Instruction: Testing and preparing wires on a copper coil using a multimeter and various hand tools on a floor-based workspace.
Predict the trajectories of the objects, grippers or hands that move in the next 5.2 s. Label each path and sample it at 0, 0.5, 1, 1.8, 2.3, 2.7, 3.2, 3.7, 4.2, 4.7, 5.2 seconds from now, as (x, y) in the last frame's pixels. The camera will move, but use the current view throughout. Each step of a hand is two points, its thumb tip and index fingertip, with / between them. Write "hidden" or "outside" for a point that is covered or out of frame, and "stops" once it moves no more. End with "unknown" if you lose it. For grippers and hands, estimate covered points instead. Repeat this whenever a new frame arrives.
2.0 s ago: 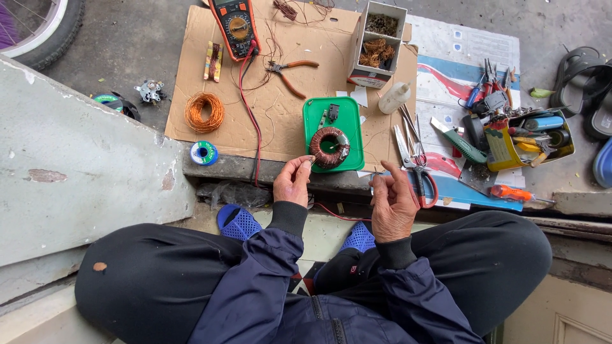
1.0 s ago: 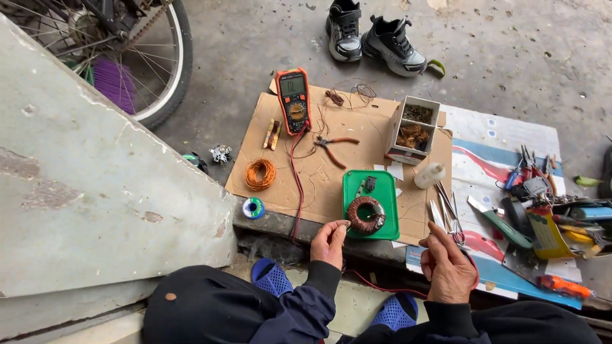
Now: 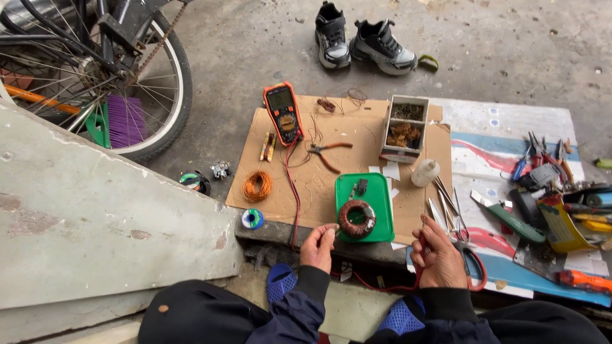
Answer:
copper-wound toroidal coil: (357, 218) (357, 218) (357, 218) (357, 218) (357, 218) (357, 218) (357, 218) (357, 218) (357, 218) (354, 212) (354, 204)
green utility knife: (510, 219) (510, 219) (510, 219) (510, 219) (510, 219) (510, 219) (510, 219) (510, 219) (491, 197) (489, 191) (436, 195)
red multimeter probe: (424, 248) (419, 242) (417, 238) (421, 242) (420, 241) (427, 250) (369, 313) (350, 291) stops
black multimeter probe: hidden (329, 233) (329, 230) (334, 235) (332, 235) (329, 235) (343, 275) (355, 308) stops
left hand: (330, 234)/(336, 230) (327, 225)/(330, 223) (325, 223)/(330, 220) (331, 228)/(337, 223) (328, 226)/(333, 224) (328, 223)/(333, 221) (308, 235)/(314, 237) (348, 235)/(330, 228) (363, 234)/(330, 219) (372, 229)/(334, 206) (351, 228)/(344, 189)
right hand: (427, 231)/(424, 217) (421, 225)/(422, 210) (419, 220)/(420, 205) (427, 226)/(424, 210) (422, 224)/(423, 211) (433, 232)/(427, 222) (358, 282)/(358, 278) (374, 278)/(374, 271) (491, 206)/(502, 196) (494, 201)/(503, 197) (433, 202)/(428, 179)

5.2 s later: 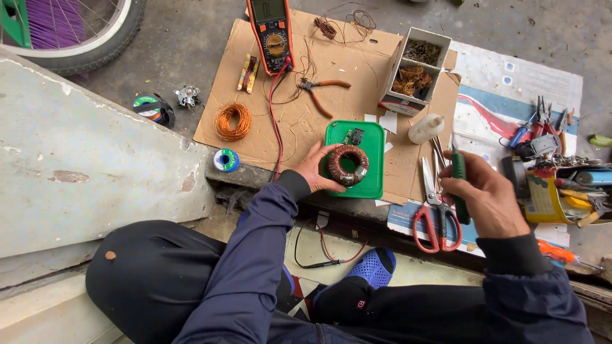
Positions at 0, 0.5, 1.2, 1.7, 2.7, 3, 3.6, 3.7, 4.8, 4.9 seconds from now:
copper-wound toroidal coil: (348, 164) (348, 165) (351, 170) (353, 176) (352, 171) stops
green utility knife: (459, 180) (436, 151) (388, 172) (402, 156) (378, 139) (384, 155) (380, 162) stops
left hand: (341, 191)/(339, 145) (348, 189)/(339, 146) (359, 193)/(344, 152) (321, 181)/(328, 141) (352, 154)/(349, 155) (354, 153)/(351, 156) (356, 155)/(353, 158) (357, 156)/(352, 159) (351, 152)/(351, 155) (350, 153)/(350, 155)
right hand: (448, 183)/(446, 154) (420, 155)/(416, 144) (376, 168)/(375, 162) (380, 156)/(384, 150) (376, 128)/(371, 132) (376, 143)/(367, 133) (375, 149)/(361, 143) stops

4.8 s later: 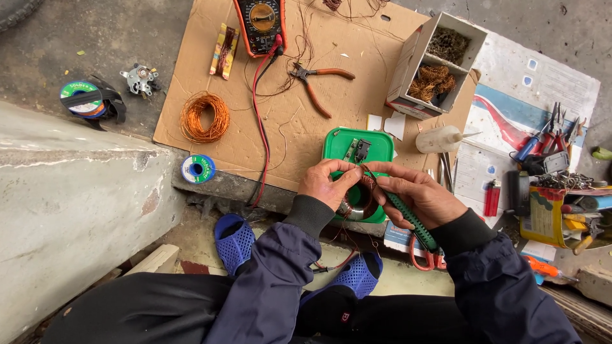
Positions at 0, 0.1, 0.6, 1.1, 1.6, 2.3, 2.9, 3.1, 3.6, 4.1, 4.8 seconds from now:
green utility knife: (403, 209) (403, 208) (417, 195) (417, 185) (409, 175) (428, 212) (393, 232) (408, 230) (418, 231) (413, 224) (422, 220)
left hand: (359, 171)/(357, 172) (358, 173)/(357, 172) (359, 173)/(357, 175) (355, 179)/(355, 178) (353, 181)/(352, 181) (358, 180)/(358, 177) (367, 179)/(364, 177) (367, 179)/(365, 176) (373, 180)/(369, 180) stops
right hand: (388, 180)/(370, 166) (389, 179)/(370, 166) (406, 159)/(384, 149) (392, 178)/(369, 160) (386, 180)/(365, 169) (420, 174)/(396, 168) (386, 187)/(377, 175) (402, 179)/(387, 166) (416, 183)/(403, 167) (392, 176)/(380, 172) (404, 168)/(391, 163)

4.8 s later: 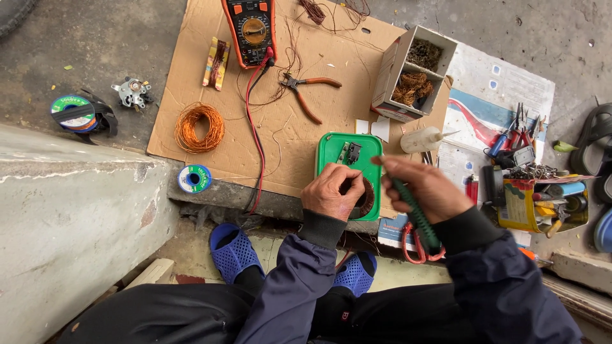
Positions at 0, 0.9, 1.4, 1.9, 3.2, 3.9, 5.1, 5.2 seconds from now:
copper-wound toroidal coil: (356, 198) (353, 196) (354, 195) (353, 194) (356, 197) (355, 194) (369, 199) (362, 198)
green utility knife: (411, 208) (399, 207) (386, 207) (388, 208) (447, 178) (453, 207) stops
left hand: (359, 176)/(358, 180) (349, 174)/(346, 170) (352, 171)/(347, 168) (355, 164)/(346, 162) (351, 163)/(345, 158) (344, 161)/(340, 159) (326, 191)/(352, 161) (310, 187)/(327, 159)
right hand: (391, 162)/(379, 159) (394, 173)/(385, 159) (375, 176)/(367, 161) (377, 177)/(368, 161) (431, 192)/(431, 181) (369, 184)/(367, 176) (379, 208)/(377, 203) (396, 226)/(388, 227)

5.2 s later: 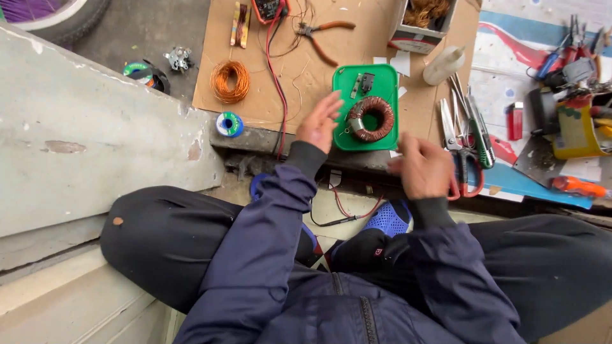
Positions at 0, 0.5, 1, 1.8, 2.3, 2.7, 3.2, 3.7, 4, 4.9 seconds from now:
red multimeter probe: (339, 204) (339, 204) (358, 205) (406, 210) (398, 208) (291, 170) (320, 160) (336, 154) stops
black multimeter probe: (339, 221) (325, 223) (345, 217) (408, 198) (424, 206) (416, 199) (417, 143) (406, 150) (406, 154) (407, 158)
left hand: (323, 121)/(333, 91) (281, 167)/(285, 161) (370, 202)/(358, 198) (398, 255)/(402, 245) (389, 275)/(384, 255) (356, 197)/(357, 186) (331, 155)/(329, 145) (345, 142)/(333, 133) (342, 138)/(339, 133) (334, 138)/(333, 131)
right hand: (402, 139)/(399, 147) (331, 224)/(325, 216) (334, 246)/(328, 237) (413, 237)/(388, 211) (409, 231)/(391, 216) (405, 213)/(395, 197) (416, 148)/(406, 136) (409, 142)/(399, 132) (413, 141)/(399, 132) (415, 138)/(407, 134)

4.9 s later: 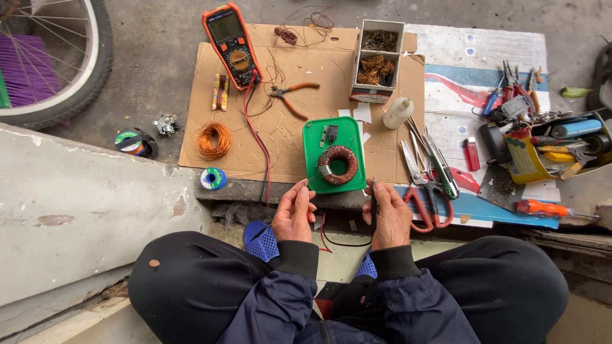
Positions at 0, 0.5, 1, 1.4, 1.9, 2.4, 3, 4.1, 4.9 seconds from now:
black multimeter probe: (373, 204) (361, 196) (363, 198) (370, 199) (369, 201) (366, 199) stops
left hand: (303, 190)/(303, 183) (302, 193)/(302, 186) (302, 193)/(304, 187) (308, 201)/(311, 192) (307, 201)/(310, 193) (304, 196)/(306, 188) (300, 192)/(301, 186) (305, 198)/(307, 189) (301, 191)/(303, 184)
right hand: (378, 184)/(372, 180) (365, 173)/(366, 167) (366, 174)/(367, 167) (375, 181)/(372, 174) (373, 183)/(370, 175) (369, 178)/(369, 171) (366, 174)/(369, 166) (376, 179)/(372, 170) (369, 176)/(371, 167)

